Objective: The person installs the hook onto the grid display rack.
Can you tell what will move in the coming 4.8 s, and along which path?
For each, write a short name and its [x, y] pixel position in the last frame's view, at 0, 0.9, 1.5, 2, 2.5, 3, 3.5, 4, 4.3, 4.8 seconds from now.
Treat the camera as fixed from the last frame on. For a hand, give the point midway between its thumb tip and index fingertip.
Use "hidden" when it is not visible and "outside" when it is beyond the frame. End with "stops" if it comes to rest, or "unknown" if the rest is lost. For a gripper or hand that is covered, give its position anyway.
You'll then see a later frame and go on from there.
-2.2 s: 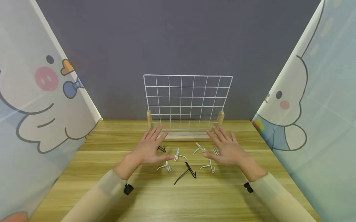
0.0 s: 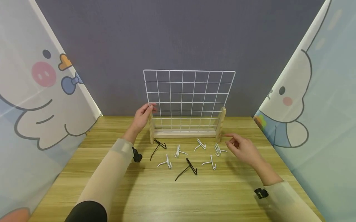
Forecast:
right hand: [228, 140] [230, 149] [224, 152] [222, 153] [222, 153] [222, 154] [223, 153] stops

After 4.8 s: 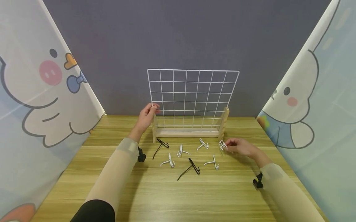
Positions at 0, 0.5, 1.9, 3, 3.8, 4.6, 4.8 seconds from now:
white metal hook: [223, 146] [223, 146] [216, 130] [199, 119] [186, 109] [177, 100] [175, 99]
right hand: [226, 151] [226, 151] [217, 134] [199, 124] [184, 114] [175, 104] [172, 103]

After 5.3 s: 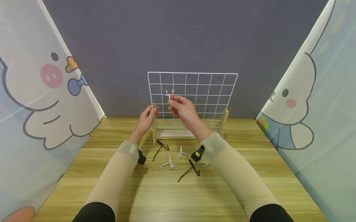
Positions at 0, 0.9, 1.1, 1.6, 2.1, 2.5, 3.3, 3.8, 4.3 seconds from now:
white metal hook: [170, 95] [167, 89] stops
right hand: [167, 98] [164, 92] [165, 91] [164, 91] [164, 91] [164, 92] [170, 100] [184, 114] [201, 129]

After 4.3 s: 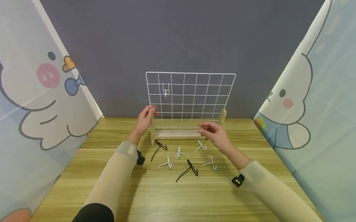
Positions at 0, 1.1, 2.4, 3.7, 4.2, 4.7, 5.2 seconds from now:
right hand: [199, 130] [214, 157] [214, 164] [210, 167] [209, 163] [209, 165] [209, 166]

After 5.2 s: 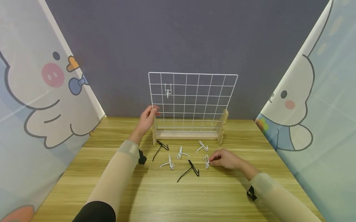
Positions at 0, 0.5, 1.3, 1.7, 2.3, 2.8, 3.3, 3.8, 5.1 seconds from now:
white metal hook: [207, 162] [208, 158] [207, 153] [208, 149] [208, 143] [206, 135] [201, 127] [197, 120] [191, 108]
right hand: [210, 167] [210, 165] [209, 160] [208, 156] [208, 148] [205, 140] [201, 132] [196, 125] [190, 111]

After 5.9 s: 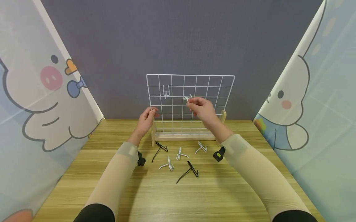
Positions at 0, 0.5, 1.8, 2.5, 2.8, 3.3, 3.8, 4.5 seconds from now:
white metal hook: [188, 99] [189, 94] [188, 91] [188, 90] [188, 89] stops
right hand: [187, 102] [188, 97] [187, 94] [187, 92] [187, 91] [187, 91] stops

